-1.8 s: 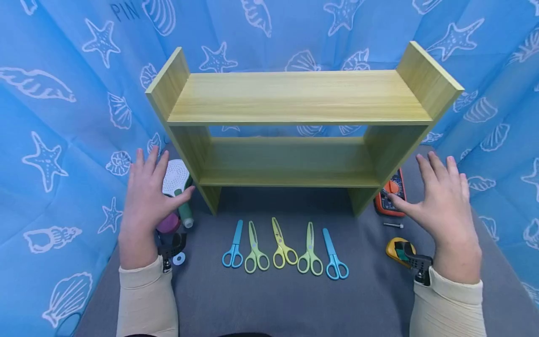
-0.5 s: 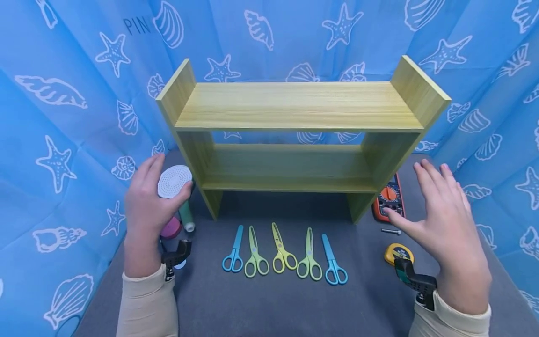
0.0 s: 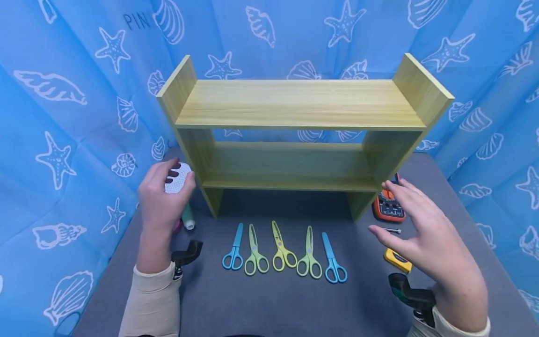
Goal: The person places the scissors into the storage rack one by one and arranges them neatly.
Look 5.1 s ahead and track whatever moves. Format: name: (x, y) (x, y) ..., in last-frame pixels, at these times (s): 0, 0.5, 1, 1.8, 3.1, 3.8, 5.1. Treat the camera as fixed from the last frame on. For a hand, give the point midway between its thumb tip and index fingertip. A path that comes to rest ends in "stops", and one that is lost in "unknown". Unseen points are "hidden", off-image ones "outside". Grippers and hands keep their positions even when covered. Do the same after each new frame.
blue scissors: (332, 261) (332, 261) (332, 261) (330, 262) (386, 239) (412, 180) (268, 64)
left hand: (192, 167) (201, 168) stops
right hand: (383, 210) (358, 229) (336, 255) (342, 271) (404, 249) (432, 194) (283, 72)

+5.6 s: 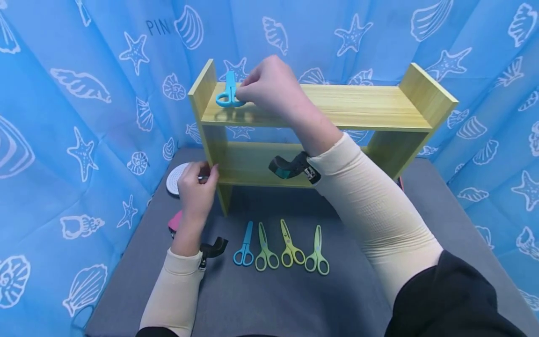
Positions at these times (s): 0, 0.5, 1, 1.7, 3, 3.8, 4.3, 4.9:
blue scissors: (231, 93) (219, 103) stops
light green scissors: (318, 254) (318, 254) (318, 254) (318, 254) (319, 253) (336, 247) (360, 232) (377, 199)
right hand: (249, 100) (237, 106) (283, 110) (351, 194) (332, 262) (351, 259) (379, 244) (399, 214)

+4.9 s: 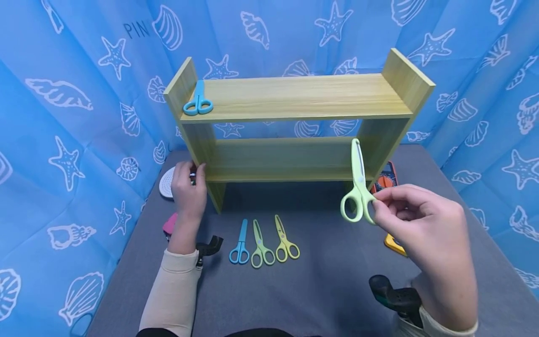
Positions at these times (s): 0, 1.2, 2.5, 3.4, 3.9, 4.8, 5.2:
light green scissors: (360, 189) (272, 90) (230, 100) stops
right hand: (380, 203) (294, 102) (270, 103) (350, 178) (333, 214) (300, 247) (302, 254)

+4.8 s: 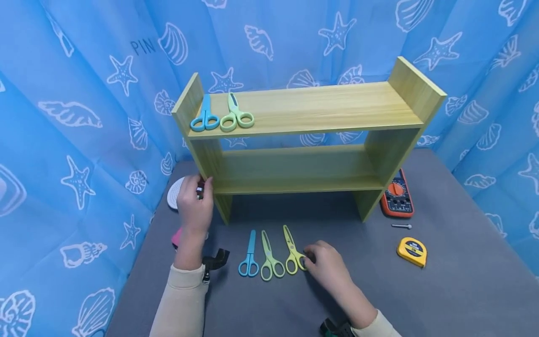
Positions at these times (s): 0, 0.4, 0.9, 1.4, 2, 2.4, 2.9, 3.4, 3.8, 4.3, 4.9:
yellow scissors: (293, 253) (295, 256) (323, 254) (352, 237) (386, 198) (387, 146) (341, 93) (287, 90) (272, 107) stops
right hand: (309, 257) (311, 265) (341, 264) (372, 247) (410, 208) (413, 154) (363, 101) (307, 94) (291, 112) (308, 102) (359, 124)

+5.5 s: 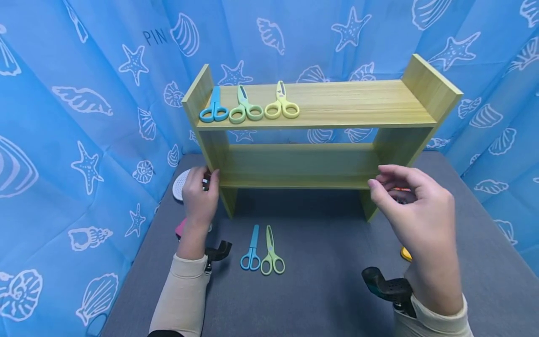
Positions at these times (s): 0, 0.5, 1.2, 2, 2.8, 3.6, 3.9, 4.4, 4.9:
light green scissors: (271, 253) (271, 253) (271, 253) (272, 254) (312, 251) (392, 217) (419, 192) (401, 121) (339, 92)
right hand: (380, 177) (352, 211) (305, 241) (286, 262) (330, 261) (415, 229) (445, 205) (426, 135) (364, 95)

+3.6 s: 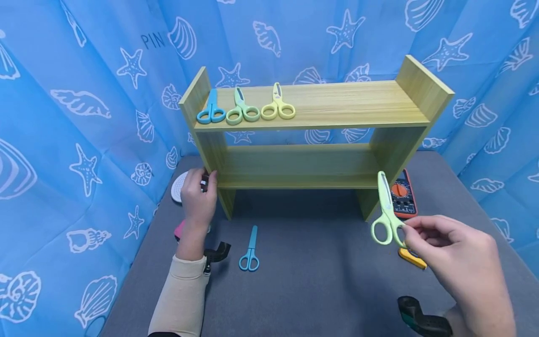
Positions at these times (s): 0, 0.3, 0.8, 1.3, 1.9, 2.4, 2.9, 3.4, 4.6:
light green scissors: (387, 215) (413, 190) (393, 121) (334, 93) (312, 105) stops
right hand: (409, 227) (438, 202) (418, 134) (358, 96) (340, 102) (384, 119) (398, 172) (357, 213) (264, 263)

